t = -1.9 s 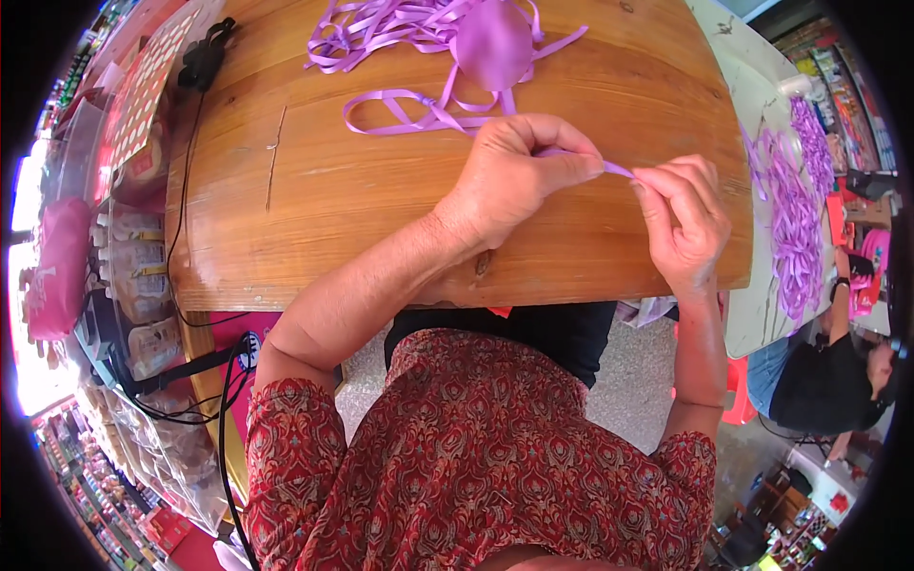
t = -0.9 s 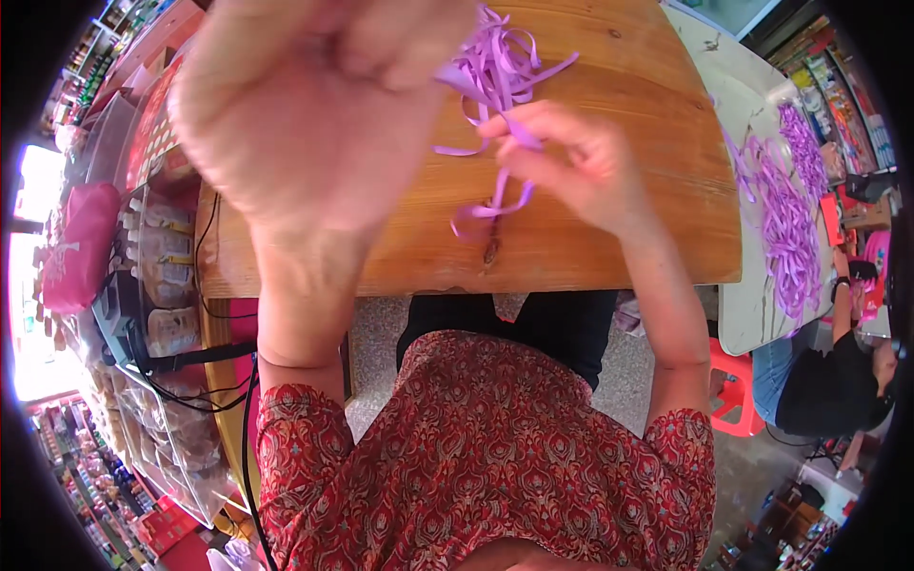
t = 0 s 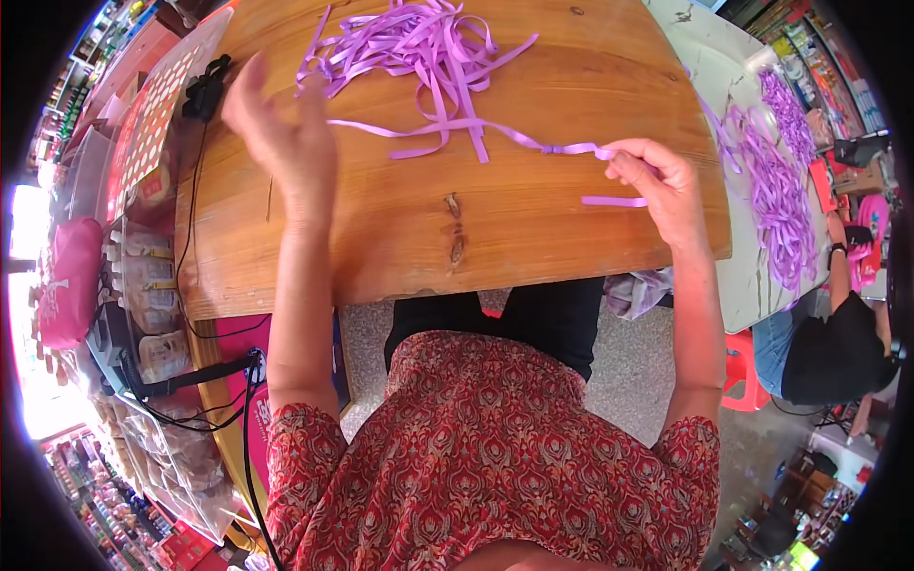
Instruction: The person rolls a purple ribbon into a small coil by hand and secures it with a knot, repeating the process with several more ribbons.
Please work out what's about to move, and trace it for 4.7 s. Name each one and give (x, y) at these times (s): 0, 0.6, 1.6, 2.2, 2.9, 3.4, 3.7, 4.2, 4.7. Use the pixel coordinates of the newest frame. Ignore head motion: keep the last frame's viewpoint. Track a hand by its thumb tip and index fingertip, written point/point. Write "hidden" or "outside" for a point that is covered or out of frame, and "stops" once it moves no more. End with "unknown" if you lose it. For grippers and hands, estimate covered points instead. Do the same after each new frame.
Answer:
purple ribbon with small plastic clasp: (514, 136) (573, 138) (572, 117) (577, 112) (567, 122) (508, 118) (490, 138) (448, 142) (452, 139)
left hand: (319, 76)/(280, 58) (558, 152)/(562, 139) (530, 124)/(535, 111) (533, 120)/(533, 105) (525, 123)/(520, 111) (426, 129)/(422, 114) (440, 124)/(451, 83) (591, 166)/(594, 155) (578, 154)/(574, 150)
right hand: (619, 154)/(607, 147) (711, 146)/(700, 123) (741, 137)/(727, 112) (746, 143)/(732, 116) (738, 152)/(728, 125) (704, 158)/(697, 134) (627, 160)/(615, 137) (626, 171)/(620, 134) (632, 163)/(619, 144)

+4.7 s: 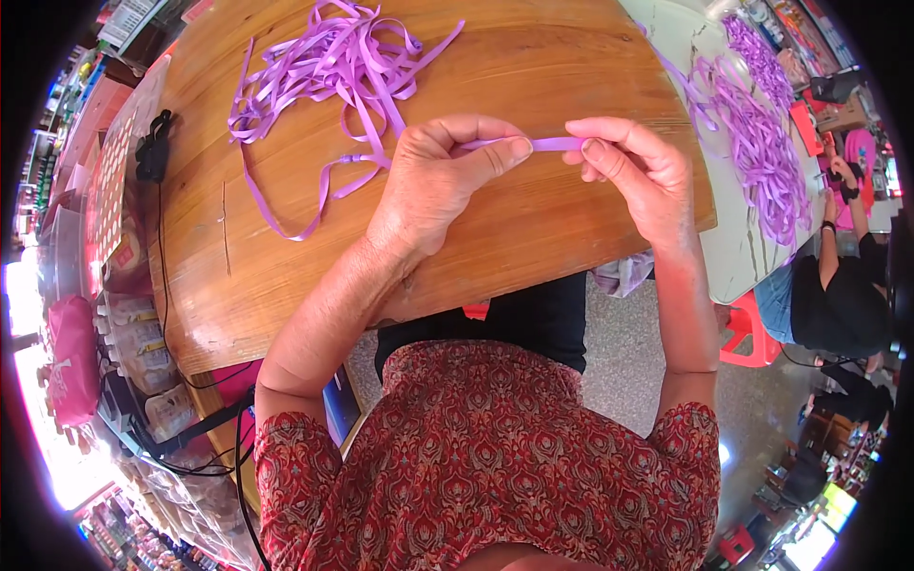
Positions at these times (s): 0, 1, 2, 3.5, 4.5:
purple ribbon with small plastic clasp: (383, 160) (353, 157) (359, 150) (349, 151) (347, 154)
left hand: (523, 149)/(521, 143) (479, 130)/(479, 126) (485, 110)/(487, 99) (465, 112)/(470, 112) (467, 95)/(462, 97)
right hand: (589, 147)/(571, 127) (542, 147)/(533, 139) (509, 115)/(492, 87) (506, 127)/(466, 95) (491, 97)/(485, 84)

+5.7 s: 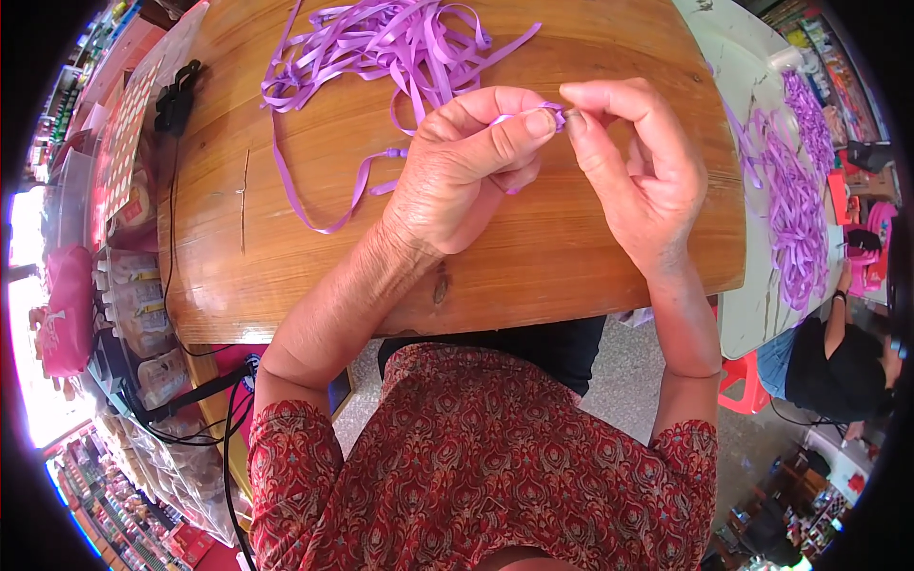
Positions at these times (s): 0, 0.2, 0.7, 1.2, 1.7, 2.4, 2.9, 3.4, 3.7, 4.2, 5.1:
purple ribbon with small plastic clasp: (403, 153) (405, 152) (407, 154) (408, 153) (413, 152) (409, 154) (406, 154) (418, 154) (416, 155) (403, 154) (547, 139)
left hand: (536, 118)/(546, 115) (535, 123)/(545, 122) (551, 136)/(555, 135) (557, 140)/(559, 137) (555, 144)/(558, 146) (574, 186)/(573, 188) (578, 195)/(575, 196) (570, 171)/(571, 173) (573, 175)/(572, 172) (590, 192)/(586, 189) (514, 165)/(513, 155)
right hand: (583, 122)/(579, 95) (585, 130)/(576, 109) (582, 151)/(587, 137) (603, 142)/(597, 126) (627, 131)/(618, 99) (603, 197)/(607, 177) (638, 213)/(649, 200) (621, 206)/(640, 135) (618, 201)/(639, 124) (638, 205)/(644, 195) (809, 159)/(805, 144)

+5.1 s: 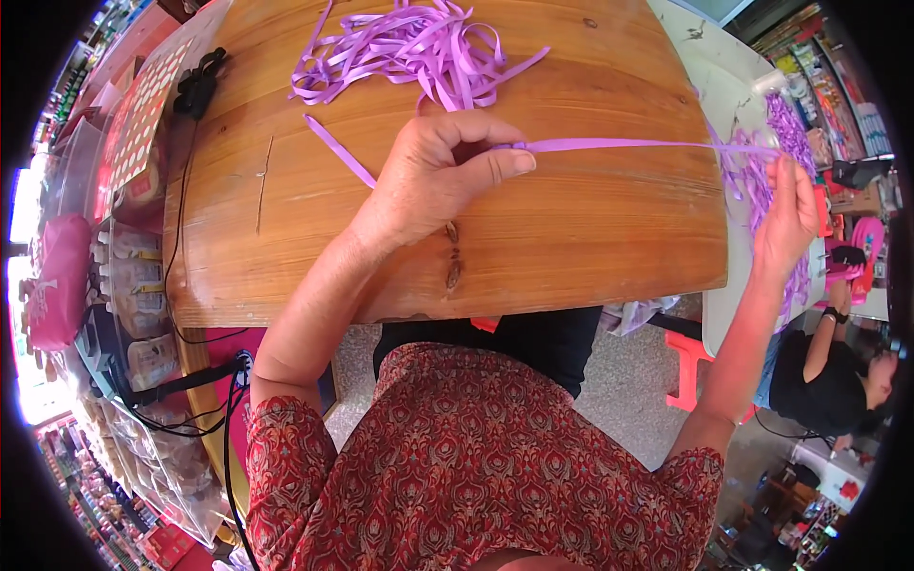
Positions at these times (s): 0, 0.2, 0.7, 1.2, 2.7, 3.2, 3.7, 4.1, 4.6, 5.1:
purple ribbon with small plastic clasp: (550, 146) (550, 157) (536, 208) (568, 164) (509, 159) (534, 199) (529, 203) (528, 215) (531, 213) (534, 204)
left hand: (526, 160)/(524, 154) (530, 172)/(527, 167) (539, 207)/(532, 221) (423, 177)/(420, 176) (278, 125)/(285, 106) (407, 169)/(439, 148) (470, 210)/(504, 190) (499, 253)/(515, 185) (514, 256)/(519, 219) (485, 246)/(495, 220)
right hand: (782, 163)/(779, 151) (703, 145)/(724, 105) (543, 217)/(543, 181) (720, 200)/(722, 178) (807, 209)/(801, 175) (659, 177)/(649, 132) (552, 217)/(550, 168) (522, 275)/(525, 226) (527, 248)/(536, 221) (528, 243)/(539, 220)

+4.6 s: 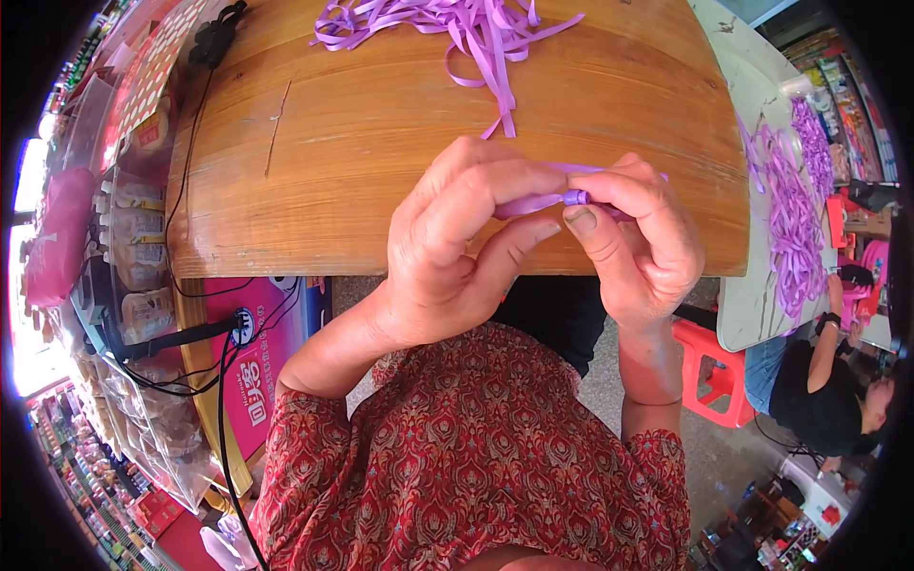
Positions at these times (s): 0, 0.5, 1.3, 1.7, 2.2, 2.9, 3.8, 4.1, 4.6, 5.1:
purple ribbon with small plastic clasp: (571, 171) (575, 161) (563, 161) (558, 154) (562, 151) (555, 150) (540, 146) (535, 147) stops
left hand: (548, 216)/(559, 174) (518, 200)/(531, 174) (533, 191)/(548, 173) (533, 185)/(540, 170) (525, 182)/(531, 165) (539, 210)/(534, 181) (530, 216)/(523, 201) (528, 218)/(523, 200) (523, 229)/(529, 204) (531, 249)/(533, 215)
right hand: (563, 209)/(577, 180) (563, 205)/(579, 180) (560, 198)/(569, 170) (558, 198)/(564, 167) (566, 212)/(590, 170) (558, 196)/(572, 172) (548, 201)/(553, 179) (550, 206)/(554, 189) (550, 219)/(560, 185) (549, 243)/(561, 216)

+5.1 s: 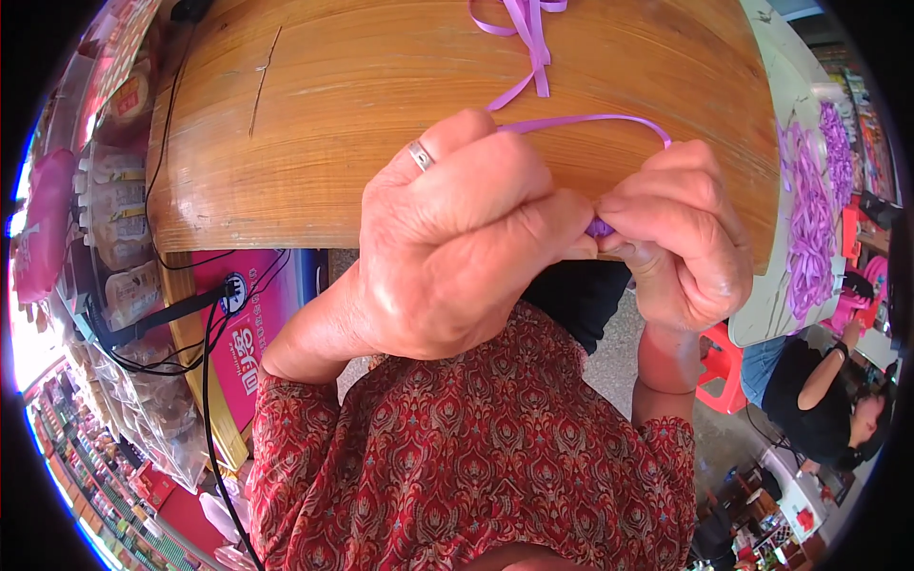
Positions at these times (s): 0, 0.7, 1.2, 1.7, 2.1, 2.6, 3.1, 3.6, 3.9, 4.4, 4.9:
purple ribbon with small plastic clasp: (588, 120) (601, 114) (604, 112) (601, 115) (598, 118) (598, 120) (599, 117) (586, 119) (574, 120) (556, 130) (574, 113)
left hand: (574, 243)/(584, 205) (595, 262)/(594, 227) (585, 226)/(596, 189) (573, 185)/(587, 168) (554, 169)/(565, 173) (570, 192)/(576, 202) (580, 234)/(588, 216) (576, 287)/(588, 246) (569, 301)/(578, 276) (569, 291)/(589, 255) (570, 201)/(574, 190)
right hand: (599, 241)/(618, 210) (597, 262)/(623, 201) (619, 232)/(642, 143) (610, 209)/(624, 174) (604, 191)/(620, 163) (599, 210)/(616, 164) (605, 234)/(618, 179) (607, 280)/(624, 240) (591, 334)/(627, 279) (609, 301)/(606, 319) (667, 189)/(635, 216)

